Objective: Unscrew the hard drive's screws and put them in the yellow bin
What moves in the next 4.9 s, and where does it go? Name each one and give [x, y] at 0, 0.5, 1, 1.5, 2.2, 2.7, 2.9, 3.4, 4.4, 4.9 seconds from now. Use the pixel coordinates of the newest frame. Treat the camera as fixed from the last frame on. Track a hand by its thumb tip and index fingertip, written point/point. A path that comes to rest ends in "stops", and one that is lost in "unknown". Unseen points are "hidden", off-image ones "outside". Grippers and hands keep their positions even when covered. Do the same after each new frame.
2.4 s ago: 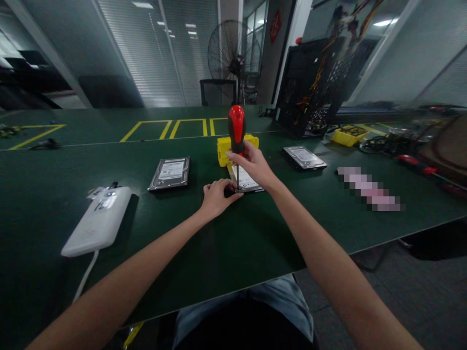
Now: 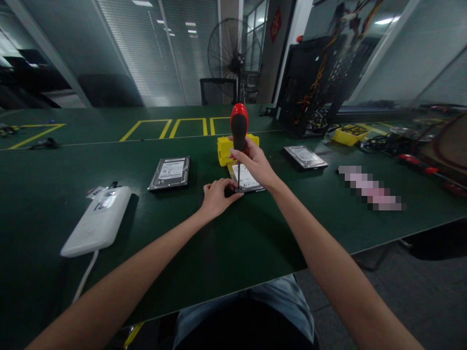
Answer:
right hand: [231, 151]/[229, 141] [230, 155]/[234, 143] [231, 151]/[227, 143] [229, 154]/[233, 143] [230, 152]/[234, 144] [235, 146]/[233, 139] [238, 143]/[232, 138] [232, 149]/[237, 141] [235, 144]/[240, 137] [237, 143]/[239, 136]

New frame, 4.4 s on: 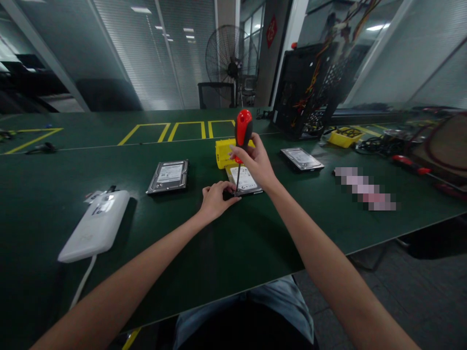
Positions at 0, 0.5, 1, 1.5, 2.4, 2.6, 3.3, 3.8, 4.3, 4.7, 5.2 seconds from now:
right hand: [232, 149]/[237, 141] [234, 148]/[236, 140] [232, 152]/[231, 144] [234, 151]/[232, 140] [229, 154]/[229, 145] [229, 155]/[229, 145] [230, 153]/[231, 145] [230, 154]/[230, 145] [227, 158]/[232, 147] [228, 157]/[232, 147] [232, 150]/[236, 141]

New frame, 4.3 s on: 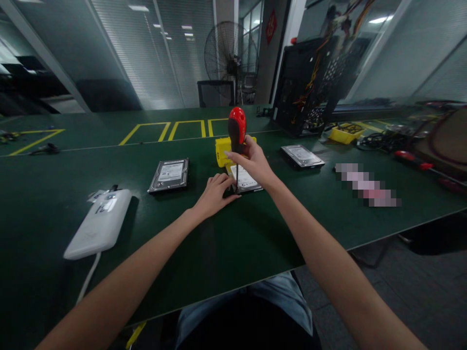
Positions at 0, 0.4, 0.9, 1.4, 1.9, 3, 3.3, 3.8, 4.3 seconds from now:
right hand: [226, 155]/[232, 144] [227, 154]/[232, 144] [231, 147]/[235, 139] [229, 151]/[226, 143] [224, 158]/[231, 147] [227, 150]/[230, 140] [232, 146]/[227, 144] [229, 148]/[235, 143] [229, 149]/[233, 147]

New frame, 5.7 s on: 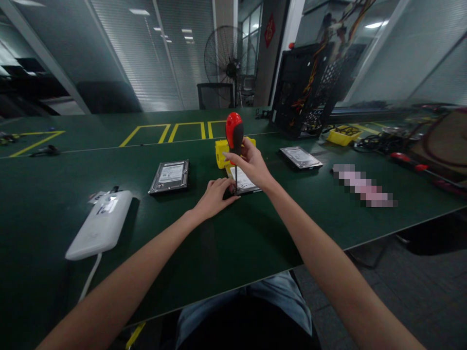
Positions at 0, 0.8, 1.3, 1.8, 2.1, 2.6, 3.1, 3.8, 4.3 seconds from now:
right hand: [227, 155]/[228, 144] [233, 148]/[226, 146] [230, 150]/[234, 146] [231, 149]/[231, 143] [231, 149]/[230, 145] [227, 155]/[230, 152] [234, 147]/[230, 159] [225, 158]/[230, 154] [228, 152]/[231, 140]

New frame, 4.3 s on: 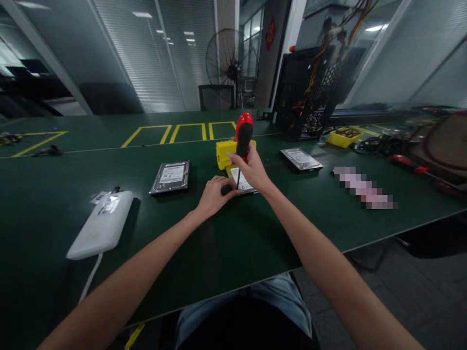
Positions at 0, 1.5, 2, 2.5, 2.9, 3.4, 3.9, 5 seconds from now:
red and black screwdriver: [242, 155] [236, 152] [238, 152] [235, 152] [231, 153] [227, 155] [232, 156] [233, 157]
left hand: [241, 192]/[237, 189] [239, 186]/[237, 185] [238, 185]/[239, 182] [239, 184]/[238, 183] [237, 184]/[239, 184] [237, 184]/[240, 183] stops
right hand: [229, 154]/[232, 142] [231, 152]/[226, 147] [226, 157]/[232, 147] [230, 154]/[226, 149] [227, 158]/[228, 149] [227, 157]/[227, 146] [224, 160]/[229, 141] [227, 154]/[229, 146]

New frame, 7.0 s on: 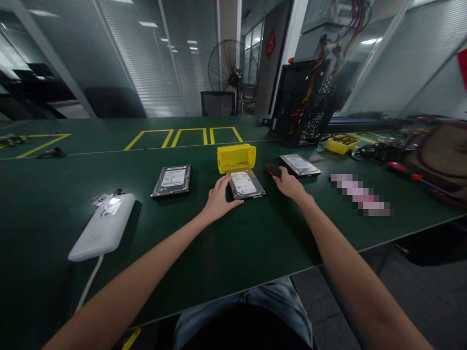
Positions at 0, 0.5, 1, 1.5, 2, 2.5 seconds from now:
red and black screwdriver: [282, 180] [271, 182] stops
hard drive with white label: [245, 184] [244, 184] [242, 186] [208, 215] [171, 228] [165, 223]
left hand: [241, 201]/[234, 178] [242, 200]/[229, 175] [241, 204]/[231, 176] [198, 242]/[194, 209] [161, 256]/[152, 224] [156, 244]/[149, 216]
right hand: [275, 178]/[280, 170] [268, 188]/[260, 178] [263, 192]/[252, 187] [228, 245]/[217, 205] [178, 258]/[188, 215] [163, 250]/[180, 210]

